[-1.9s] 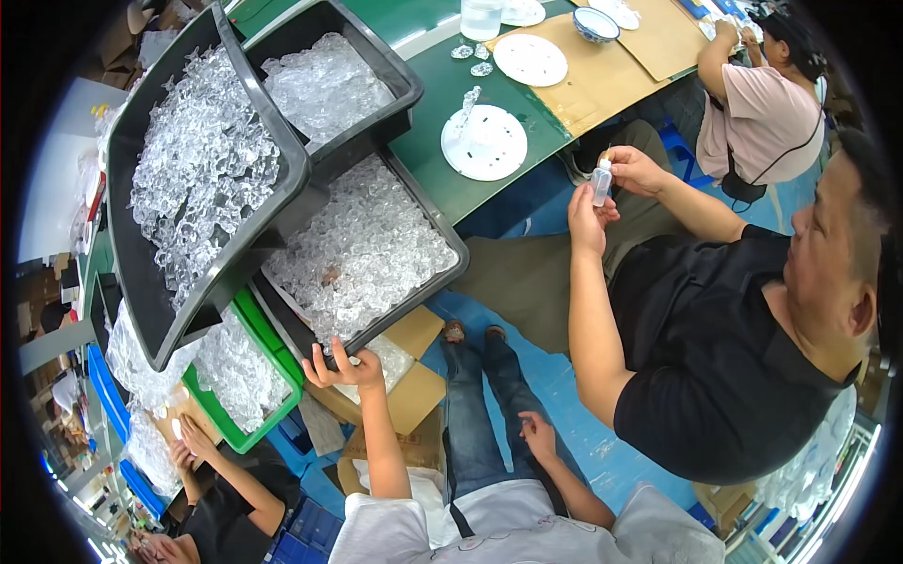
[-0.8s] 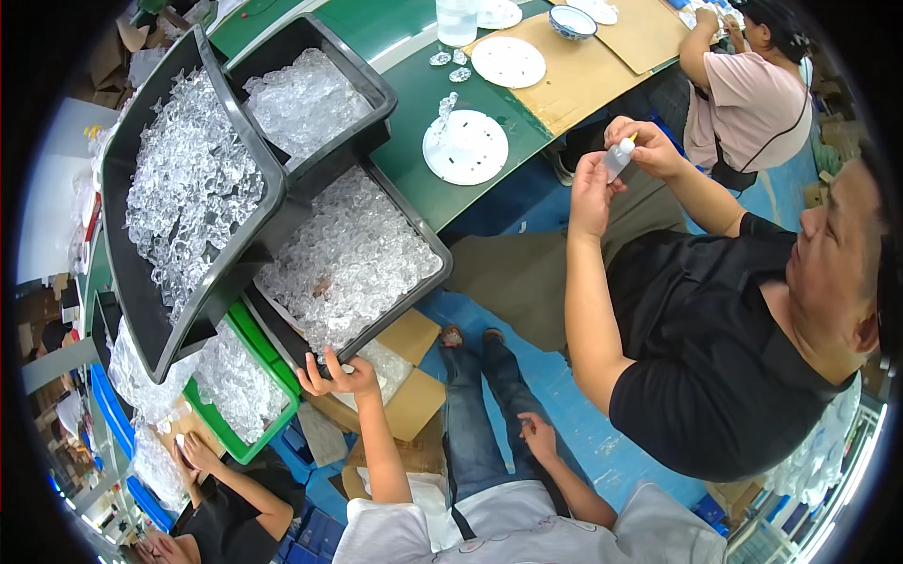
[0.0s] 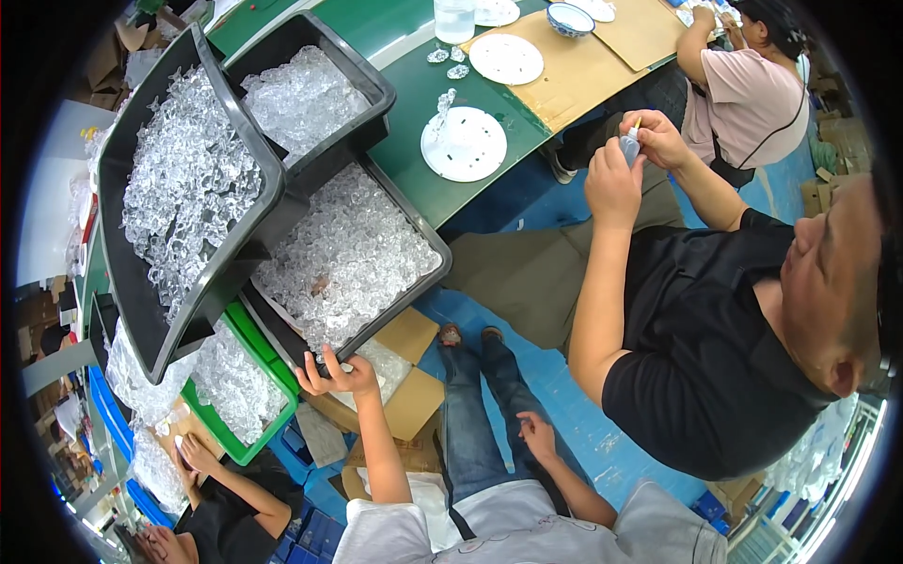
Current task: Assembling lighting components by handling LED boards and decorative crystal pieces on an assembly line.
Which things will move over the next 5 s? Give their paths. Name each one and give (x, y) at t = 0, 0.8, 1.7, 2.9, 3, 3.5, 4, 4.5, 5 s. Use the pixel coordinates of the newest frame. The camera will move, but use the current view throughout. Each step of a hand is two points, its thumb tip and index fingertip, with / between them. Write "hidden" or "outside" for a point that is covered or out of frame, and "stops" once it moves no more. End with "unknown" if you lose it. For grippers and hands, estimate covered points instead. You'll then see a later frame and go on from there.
right hand: (525, 421)/(520, 416) (529, 417)/(525, 410) (523, 406)/(521, 400) stops

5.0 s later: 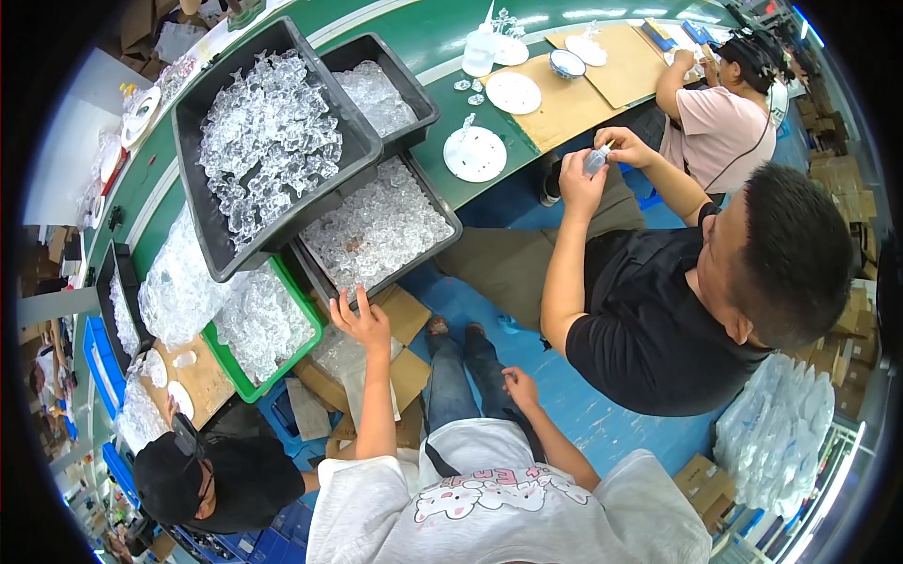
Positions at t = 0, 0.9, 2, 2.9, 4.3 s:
right hand: (507, 376)/(504, 373) (511, 372)/(507, 368) (528, 351)/(524, 347) (508, 386)/(507, 383) (503, 390)/(501, 387)

